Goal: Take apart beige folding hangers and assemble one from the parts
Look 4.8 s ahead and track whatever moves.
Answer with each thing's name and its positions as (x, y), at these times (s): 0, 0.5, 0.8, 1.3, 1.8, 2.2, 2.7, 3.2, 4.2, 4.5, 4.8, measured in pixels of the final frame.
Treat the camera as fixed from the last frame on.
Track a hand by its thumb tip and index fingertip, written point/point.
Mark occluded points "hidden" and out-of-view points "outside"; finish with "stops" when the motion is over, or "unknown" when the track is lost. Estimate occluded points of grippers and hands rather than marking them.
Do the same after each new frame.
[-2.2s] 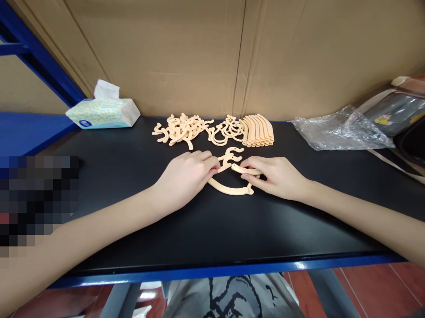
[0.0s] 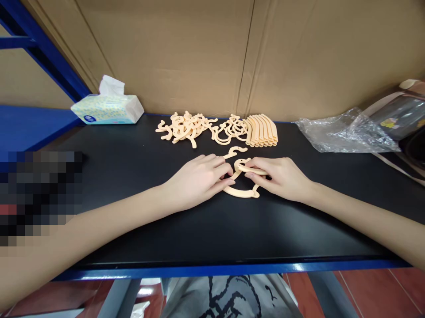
beige hanger arm with hook: (244, 193) (244, 192) (244, 193) (245, 195) (246, 195) (242, 199) (235, 211) (235, 208) (226, 184) stops
beige curved hanger arm: (256, 171) (258, 172) (257, 172) (258, 172) (262, 160) (261, 162) (263, 164) (263, 167) (268, 166) (263, 173) (261, 178)
small beige forked hanger piece: (237, 170) (238, 170) (237, 170) (233, 164) (240, 161) stops
left hand: (235, 182)/(230, 177) (237, 197)/(234, 186) (236, 198)/(232, 186) (237, 198)/(228, 177) (239, 201)/(235, 185) (233, 197)/(230, 197) (220, 200)/(225, 203) (237, 214)/(230, 210) (239, 175)/(238, 178) (237, 172)/(237, 172) (238, 171)/(235, 177)
right hand: (249, 175)/(248, 172) (250, 176)/(247, 172) (249, 176)/(249, 175) (249, 176)/(251, 176) (255, 161)/(258, 164) (253, 166)/(256, 165) (254, 169)/(251, 164) (252, 171)/(249, 166) (257, 170)/(254, 157) (251, 178)/(250, 173) (249, 183)/(248, 181)

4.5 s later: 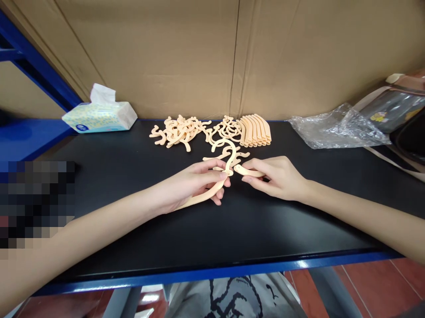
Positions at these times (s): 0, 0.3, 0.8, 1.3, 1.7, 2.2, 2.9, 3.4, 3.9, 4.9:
beige hanger arm with hook: (219, 185) (217, 186) (219, 190) (221, 195) (221, 196) (222, 197) (222, 200) (222, 199) (222, 201) (223, 203)
beige curved hanger arm: (256, 174) (255, 179) (258, 179) (262, 181) (261, 182) (261, 182) (260, 181) (259, 181) (256, 181) (252, 183)
left hand: (231, 174)/(231, 174) (231, 173)/(229, 179) (234, 178)/(235, 181) (236, 184)/(236, 188) (236, 184)/(233, 188) (236, 187)/(231, 192) (238, 191)/(231, 193) (238, 188)/(231, 191) (241, 193)/(233, 198) (244, 196)/(233, 202)
right hand: (246, 179)/(244, 174) (243, 184)/(243, 182) (243, 188)/(239, 179) (243, 188)/(242, 181) (242, 188)/(242, 182) (244, 186)/(243, 184) (242, 189)/(247, 185) (241, 191)/(243, 186) (242, 189)/(246, 187) (244, 187)/(246, 187)

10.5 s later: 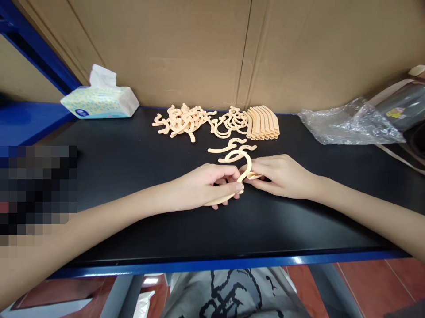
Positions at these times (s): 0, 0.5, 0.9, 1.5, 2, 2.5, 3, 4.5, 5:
beige curved hanger arm: (258, 176) (257, 175) (258, 176) (257, 176) (258, 176) (258, 176) (259, 167) (264, 180) (266, 180)
left hand: (250, 190)/(240, 195) (252, 189)/(240, 194) (253, 190)/(240, 195) (252, 189)/(240, 195) (249, 189)/(240, 196) (247, 189)/(240, 197) (247, 189)/(239, 197) (247, 180)/(241, 183) (248, 180)/(240, 185)
right hand: (249, 180)/(246, 178) (249, 180)/(245, 178) (249, 179)/(247, 179) (249, 180)/(247, 180) (249, 180)/(247, 180) (249, 180)/(246, 179) (250, 176)/(253, 176) (248, 189)/(251, 186) (247, 190)/(249, 182)

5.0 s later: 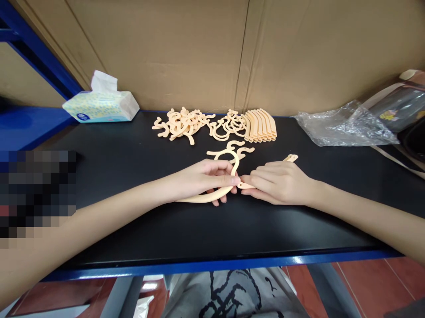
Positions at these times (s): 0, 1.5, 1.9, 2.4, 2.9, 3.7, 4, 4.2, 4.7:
left hand: (245, 182)/(238, 187) (244, 188)/(239, 197) (244, 189)/(238, 197) (245, 189)/(235, 196) (250, 189)/(236, 196) (248, 189)/(238, 194) (244, 181)/(237, 189) (245, 178)/(236, 185) (246, 183)/(238, 190)

